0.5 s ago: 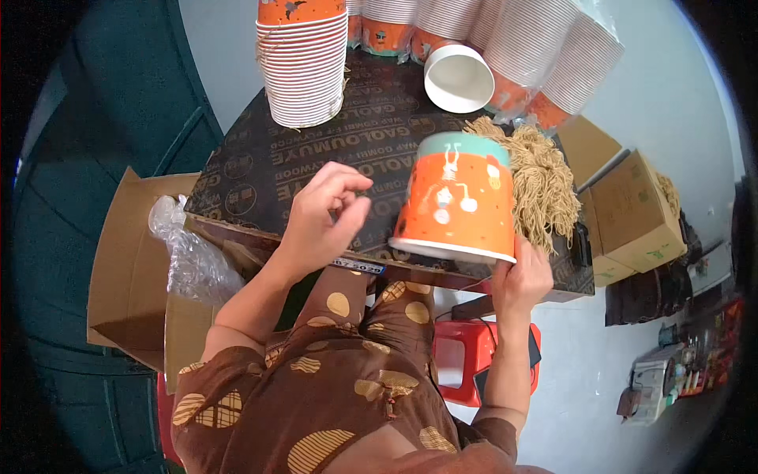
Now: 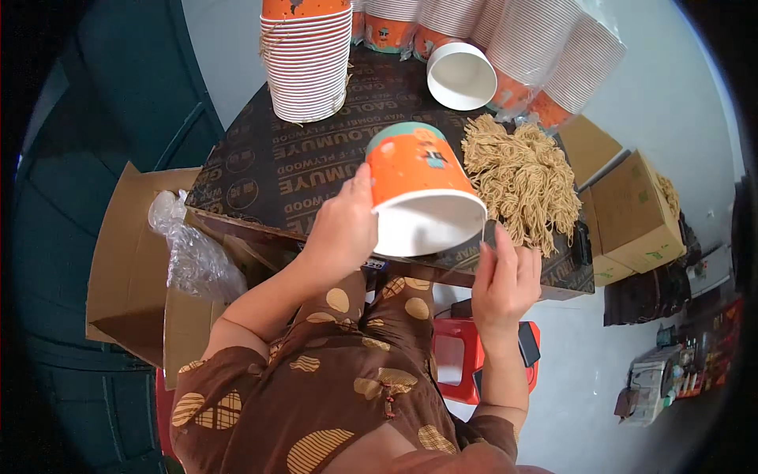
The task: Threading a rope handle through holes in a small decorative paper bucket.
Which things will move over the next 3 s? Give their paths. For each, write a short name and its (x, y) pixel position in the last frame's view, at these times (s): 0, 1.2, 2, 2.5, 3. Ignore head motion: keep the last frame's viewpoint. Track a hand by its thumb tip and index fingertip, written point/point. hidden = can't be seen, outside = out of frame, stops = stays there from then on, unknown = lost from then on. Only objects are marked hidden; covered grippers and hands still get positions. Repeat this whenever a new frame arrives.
orange decorated paper bucket: (422, 190) (431, 214) (383, 170) (394, 183) (373, 173)
tan rope handle: (467, 258) (430, 292) (384, 266) (401, 295) (393, 276)
left hand: (364, 205)/(359, 163) (367, 234)/(361, 242) (381, 231)/(399, 244) (381, 241)/(396, 249) (363, 232)/(379, 239)
right hand: (489, 245)/(497, 227) (418, 314)/(419, 312) (447, 303)/(441, 298) (467, 298)/(464, 291) (475, 301)/(471, 295)

